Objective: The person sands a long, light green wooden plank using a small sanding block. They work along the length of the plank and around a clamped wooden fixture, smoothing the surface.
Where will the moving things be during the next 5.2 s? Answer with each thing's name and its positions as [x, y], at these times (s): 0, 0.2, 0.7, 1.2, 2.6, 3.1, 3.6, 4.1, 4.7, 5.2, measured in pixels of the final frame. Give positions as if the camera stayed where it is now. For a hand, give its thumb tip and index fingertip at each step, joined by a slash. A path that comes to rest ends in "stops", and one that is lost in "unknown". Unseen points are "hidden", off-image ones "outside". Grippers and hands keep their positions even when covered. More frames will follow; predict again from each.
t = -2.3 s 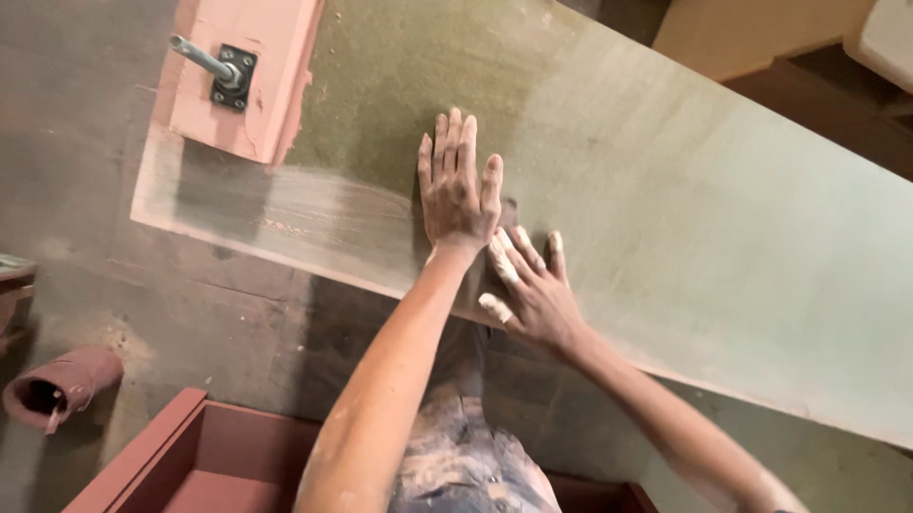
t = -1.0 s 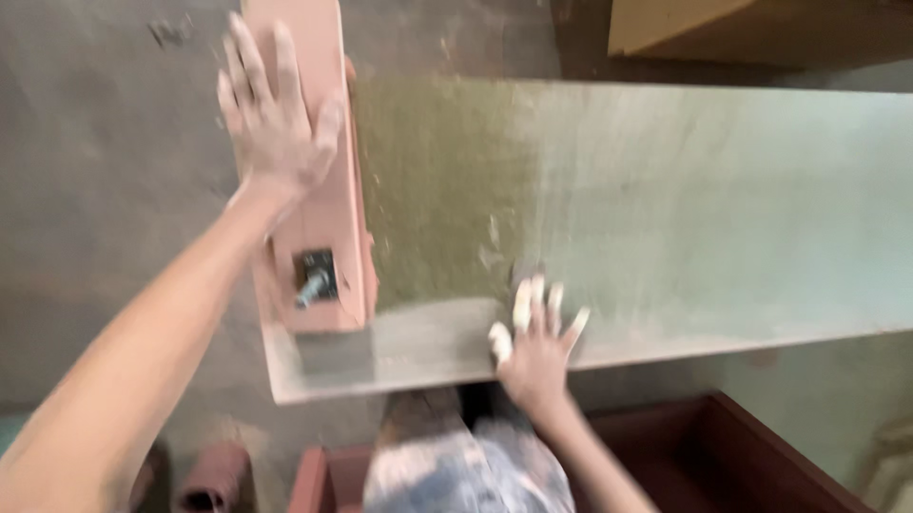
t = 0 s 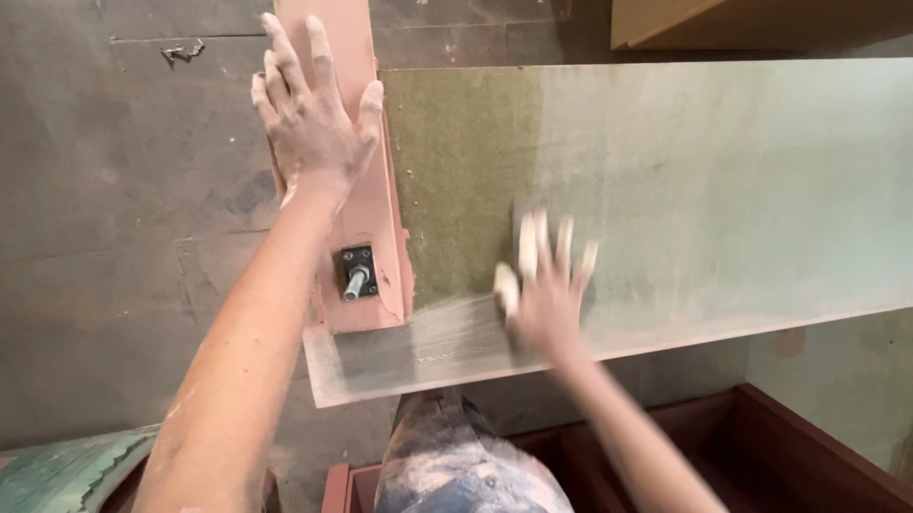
small dark sanding block: [528, 228] [526, 219] [492, 259] [475, 271] [395, 280] [389, 256] [398, 287] [398, 287] [398, 287] [407, 274]
left hand: [374, 88]/[307, 18] [372, 84]/[303, 16] [368, 81]/[293, 27] [358, 85]/[290, 28] unknown
right hand: [505, 254]/[533, 205] [507, 264]/[533, 212] [477, 307]/[496, 254] [473, 309]/[481, 265] [406, 299]/[404, 257] [399, 294]/[387, 247] [462, 294]/[437, 249] [494, 266]/[508, 217] [470, 280]/[472, 236] [422, 319]/[398, 262]

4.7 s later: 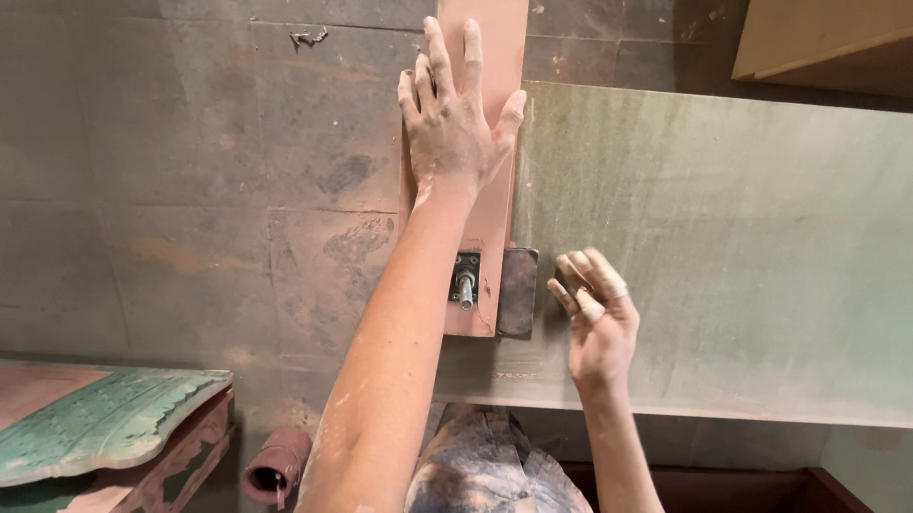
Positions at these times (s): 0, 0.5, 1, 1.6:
small dark sanding block: [518, 292] [523, 278] [520, 239] hidden
right hand: [580, 294]/[591, 252] [524, 323]/[513, 265] [523, 273]/[511, 210] [524, 241]/[514, 186]

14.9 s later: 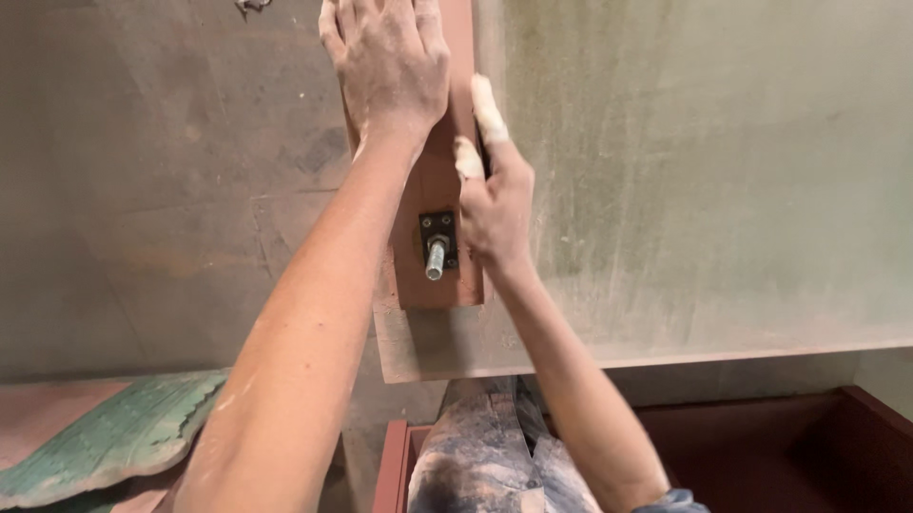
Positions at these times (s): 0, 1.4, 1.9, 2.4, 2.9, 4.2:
right hand: [465, 145]/[482, 85] [525, 421]/[516, 385] [476, 98]/[478, 41] outside outside outside

